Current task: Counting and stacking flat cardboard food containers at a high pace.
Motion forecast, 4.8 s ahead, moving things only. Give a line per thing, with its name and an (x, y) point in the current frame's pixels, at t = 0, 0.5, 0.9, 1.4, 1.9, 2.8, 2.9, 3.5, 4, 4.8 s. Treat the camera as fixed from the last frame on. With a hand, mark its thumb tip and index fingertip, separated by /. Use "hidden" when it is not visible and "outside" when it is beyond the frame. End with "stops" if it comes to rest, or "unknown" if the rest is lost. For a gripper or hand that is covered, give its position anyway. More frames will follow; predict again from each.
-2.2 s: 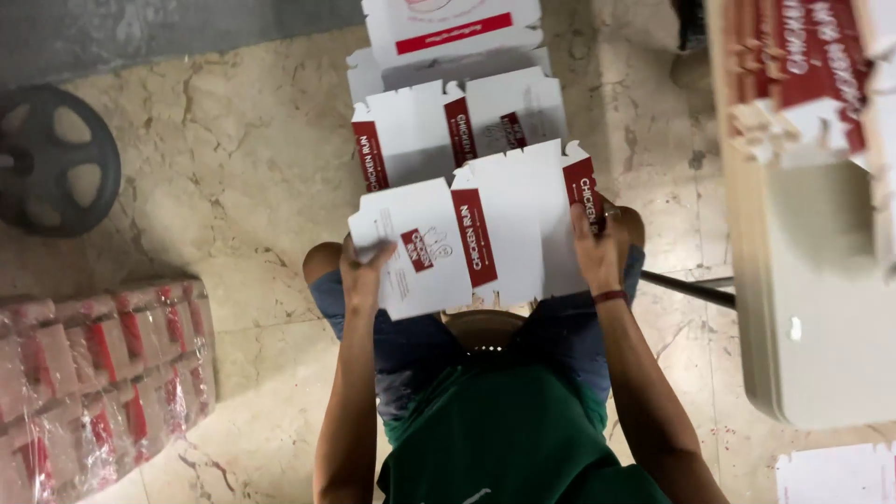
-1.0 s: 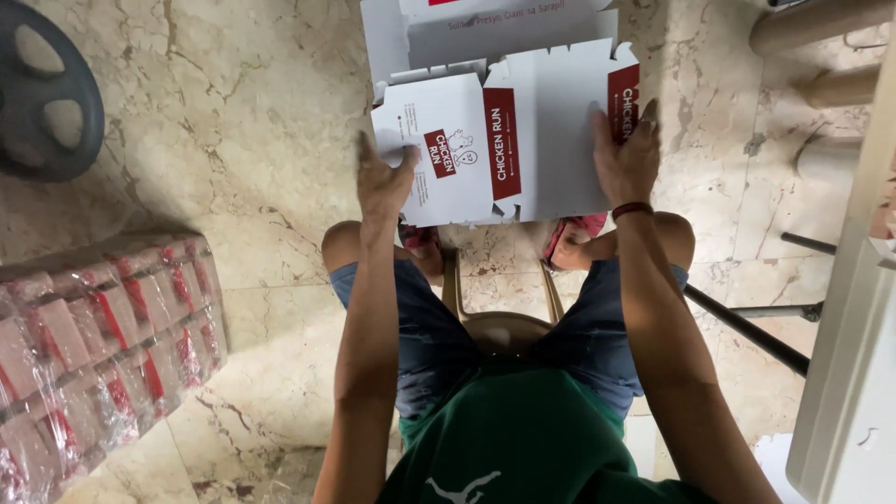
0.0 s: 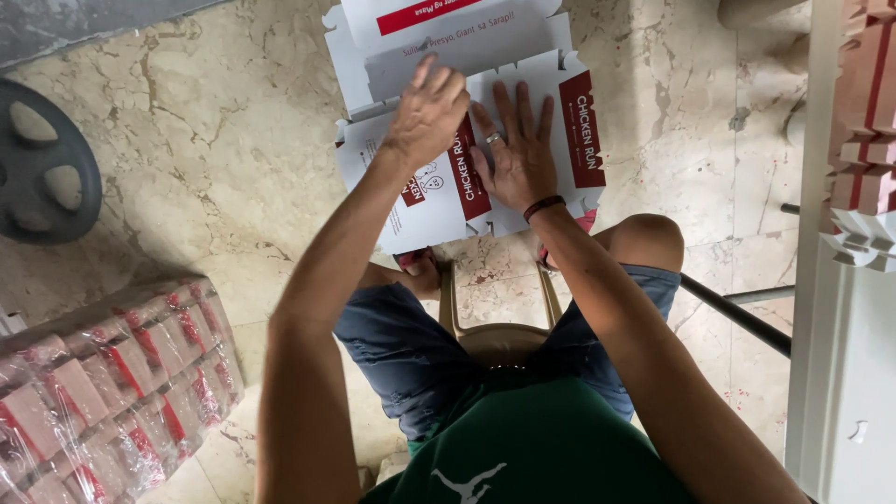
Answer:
left hand: (453, 104)/(458, 98) (450, 103)/(445, 86) (455, 103)/(449, 95) (451, 97)/(451, 98) (445, 100)/(447, 96) (450, 95)/(450, 87) (450, 89)/(450, 87) (442, 95)/(445, 90) (446, 98)/(444, 92) (779, 394)/(791, 396)
right hand: (470, 144)/(475, 102) (469, 145)/(474, 102) (483, 104)/(477, 76) (486, 87)/(488, 89) (482, 92)/(498, 90) (469, 85)/(491, 89) (462, 85)/(490, 87) (472, 87)/(491, 83) unknown

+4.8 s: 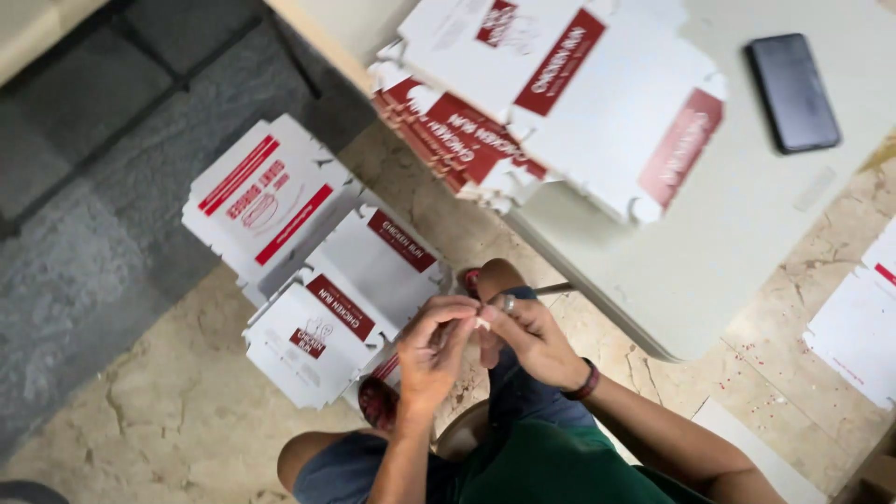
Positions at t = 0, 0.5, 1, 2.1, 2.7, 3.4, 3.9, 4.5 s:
thick bundle of flat Chicken Run boxes: (560, 77) (560, 77) (560, 77) outside (518, 37) (520, 41) (534, 33) (523, 50)
small white cardboard scrap: (480, 323) (594, 152) outside outside outside hidden hidden hidden
left hand: (477, 315)/(477, 311) (594, 165)/(599, 115) (485, 39)/outside unknown
right hand: (484, 311)/(480, 340) (671, 15)/(673, 63) outside (546, 168)/(510, 156) (776, 116)/(854, 74) (683, 151)/(724, 102) (579, 131)/(631, 96) (589, 136)/(576, 139)

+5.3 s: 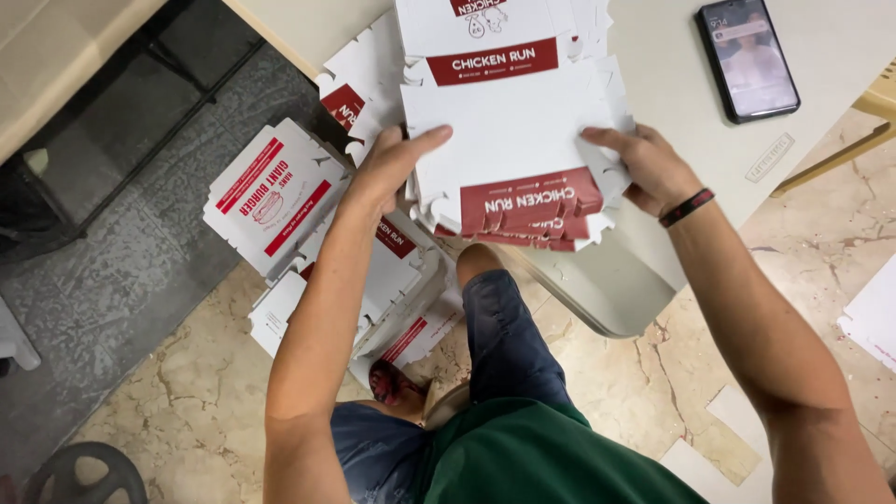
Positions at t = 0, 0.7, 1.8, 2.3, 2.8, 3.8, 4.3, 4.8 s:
thick bundle of flat Chicken Run boxes: (504, 98) (555, 121) (736, 262) (663, 304) (659, 162) (656, 171) (546, 230) (318, 427)
left hand: (467, 124)/(440, 139) (542, 178)/(482, 125) (465, 205)/(474, 190) (518, 299)/(511, 272) (485, 202)/(448, 142) (497, 203)/(474, 170) (391, 295)/(362, 282) (274, 481)/outside
right hand: (573, 129)/(580, 132) (782, 245)/(680, 160) outside/(883, 339) (819, 323)/(835, 316) (865, 167)/(894, 152) outside (760, 237)/(825, 215) (343, 394)/(368, 383)

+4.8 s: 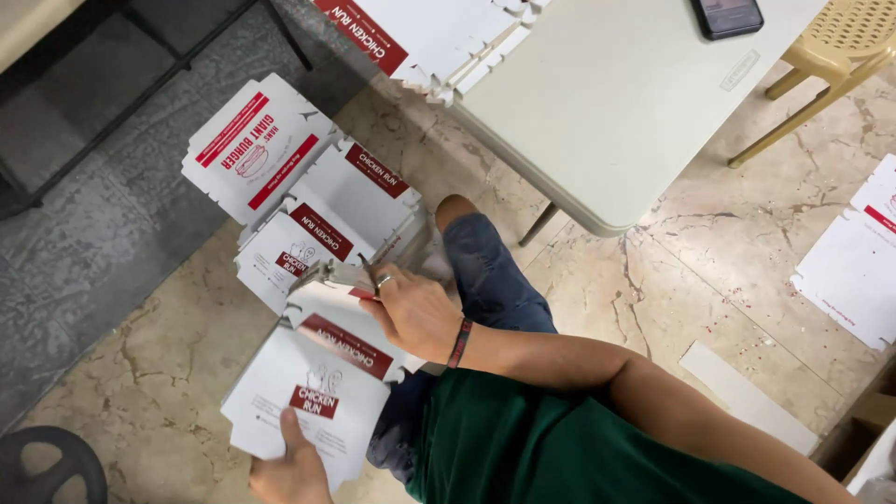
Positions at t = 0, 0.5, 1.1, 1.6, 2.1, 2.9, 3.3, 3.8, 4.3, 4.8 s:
thick bundle of flat Chicken Run boxes: (329, 357) (339, 402) (366, 401) (369, 408) (356, 411) stops
left hand: (284, 411)/(288, 457) (273, 451)/(310, 430) (300, 478)/(324, 456) (257, 425)/(238, 429) (277, 259)/(260, 250) (335, 180)/(314, 166) (329, 179)/(314, 171) (243, 276)/(240, 285) (266, 292)/(267, 287) (267, 292)/(267, 285)
right hand: (365, 300)/(388, 295) (309, 333)/(312, 273) (280, 381)/(320, 346) (299, 399)/(328, 366) (317, 294)/(339, 304) (377, 227)/(381, 229) (379, 230)/(383, 229) (390, 176)/(393, 170) (394, 173)/(405, 179) (393, 174)/(408, 162)

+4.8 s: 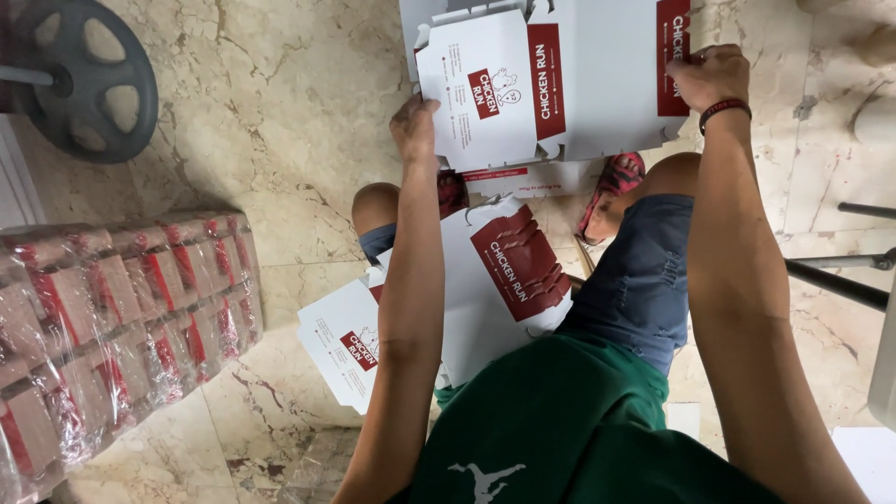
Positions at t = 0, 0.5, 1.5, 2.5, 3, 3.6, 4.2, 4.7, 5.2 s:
thin bundle of flat Chicken Run boxes: (553, 77) (555, 80) (550, 78) (593, 186) stops
thick bundle of flat Chicken Run boxes: (448, 305) (448, 305) (448, 305) (462, 319) (526, 373) (518, 388) (537, 413) (539, 420) (541, 411)
left hand: (436, 105)/(439, 93) (433, 92)/(433, 93) (432, 111)/(434, 91) (359, 265)/(359, 272) (417, 314)/(425, 274) (436, 302)/(441, 302) (385, 345)/(407, 359) (387, 364)/(411, 374) (398, 367)/(410, 376)
right hand: (675, 67)/(702, 63) (675, 64)/(682, 73) (666, 67)/(670, 73) (446, 262)/(480, 245) (492, 353)/(547, 308) (463, 367)/(507, 324) (624, 440)/(601, 421) (613, 434)/(598, 427) (624, 456)/(592, 412)

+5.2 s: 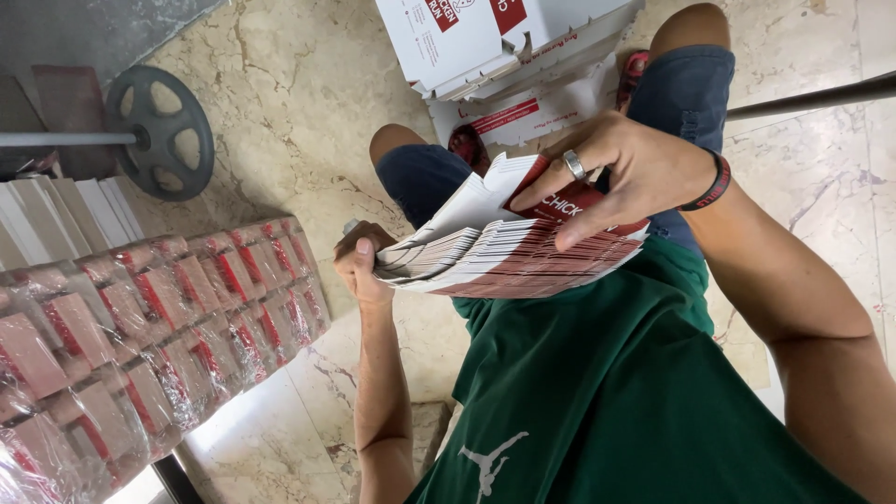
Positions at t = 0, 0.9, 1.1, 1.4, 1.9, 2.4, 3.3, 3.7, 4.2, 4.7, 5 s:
thick bundle of flat Chicken Run boxes: (490, 241) (487, 235) (485, 234) (482, 235) (476, 235) stops
left hand: (364, 240)/(391, 263) (366, 241)/(393, 260) (364, 240)/(393, 262) (363, 238)/(392, 260) (364, 233)/(392, 258) (371, 233)/(392, 255) (373, 231)/(394, 253) stops
right hand: (559, 246)/(514, 206) (550, 250)/(506, 204) (539, 237)/(505, 201) (534, 218)/(506, 194) (535, 244)/(503, 202) (541, 169)/(497, 185) (519, 175)/(487, 195) (519, 251)/(482, 196) (501, 194)/(471, 213) (516, 254)/(481, 210) (516, 250)/(484, 210)

